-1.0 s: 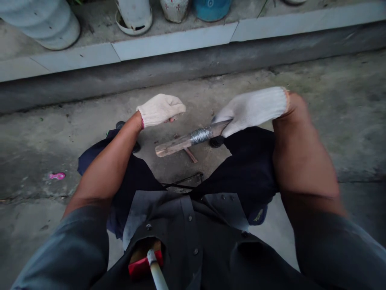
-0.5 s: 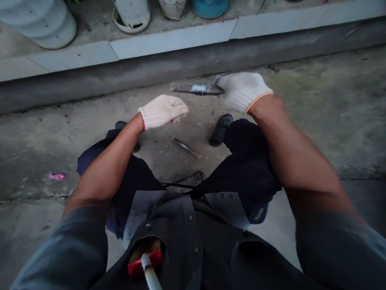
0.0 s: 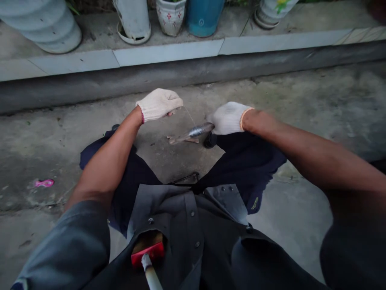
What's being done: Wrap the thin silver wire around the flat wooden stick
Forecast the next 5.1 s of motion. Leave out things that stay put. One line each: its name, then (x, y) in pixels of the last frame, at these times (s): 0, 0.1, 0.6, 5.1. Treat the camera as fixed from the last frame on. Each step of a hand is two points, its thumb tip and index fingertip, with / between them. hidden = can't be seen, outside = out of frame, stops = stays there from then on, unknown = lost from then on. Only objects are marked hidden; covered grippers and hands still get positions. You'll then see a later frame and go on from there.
flat wooden stick with silver wire coil: (194, 133) (188, 138) (184, 94) hidden
narrow brown wooden spool stick: (184, 139) (184, 139) (185, 138) (167, 127)
left hand: (182, 103)/(175, 111) (181, 102)/(175, 109) (183, 113)/(175, 121) (184, 110)/(179, 116)
right hand: (212, 130)/(215, 127) (209, 136)/(214, 132) (203, 99)/(204, 96) unknown

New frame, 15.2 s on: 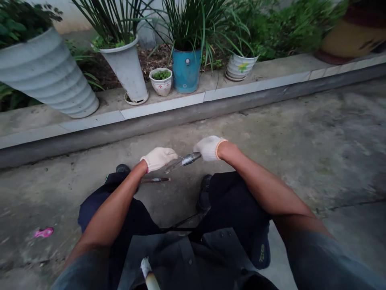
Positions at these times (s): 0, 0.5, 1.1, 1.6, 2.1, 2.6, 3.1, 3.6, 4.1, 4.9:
flat wooden stick with silver wire coil: (177, 151) (181, 172) (177, 150) (173, 130) (174, 137) (174, 145) (190, 146) (165, 134) (186, 139) (180, 136)
narrow brown wooden spool stick: (156, 180) (157, 171) (157, 183) (174, 191) (173, 193) (171, 195) (183, 189) (179, 199) (182, 177) (186, 175)
thin silver wire strand: (180, 158) hidden hidden (174, 140) hidden hidden hidden hidden hidden (176, 144)

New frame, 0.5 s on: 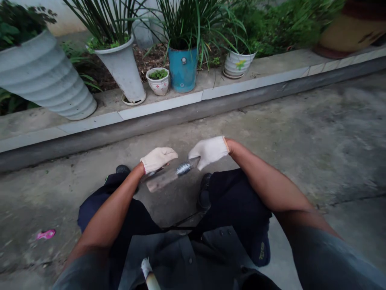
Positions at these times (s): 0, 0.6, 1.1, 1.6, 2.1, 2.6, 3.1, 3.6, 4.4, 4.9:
flat wooden stick with silver wire coil: (180, 172) (175, 150) (171, 129) (171, 137) (172, 145) (188, 145) (162, 134) (184, 138) (177, 135) (185, 153)
narrow brown wooden spool stick: (156, 172) (156, 183) (172, 191) (171, 193) (170, 195) (182, 189) (177, 198) (181, 177) (184, 175) (188, 168)
thin silver wire strand: hidden hidden (172, 140) hidden hidden hidden hidden hidden (174, 144) (176, 152)

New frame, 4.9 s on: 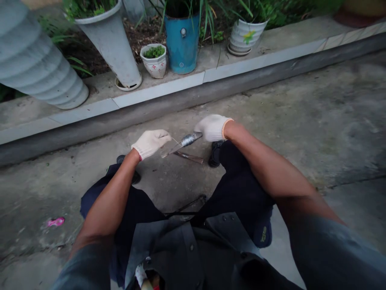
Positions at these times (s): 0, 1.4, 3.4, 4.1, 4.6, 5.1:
flat wooden stick with silver wire coil: (186, 142) (173, 124) hidden hidden (185, 126) (186, 141)
narrow brown wooden spool stick: (189, 157) (190, 153) (176, 150) (167, 158) (169, 158) (162, 165)
left hand: (169, 138)/(168, 144) (178, 136)/(177, 142) (178, 140)/(173, 150) (176, 144)/(176, 148) (177, 148)/(172, 155) (180, 146)/(178, 152)
right hand: (205, 137)/(201, 138) (192, 136)/(196, 133) unknown

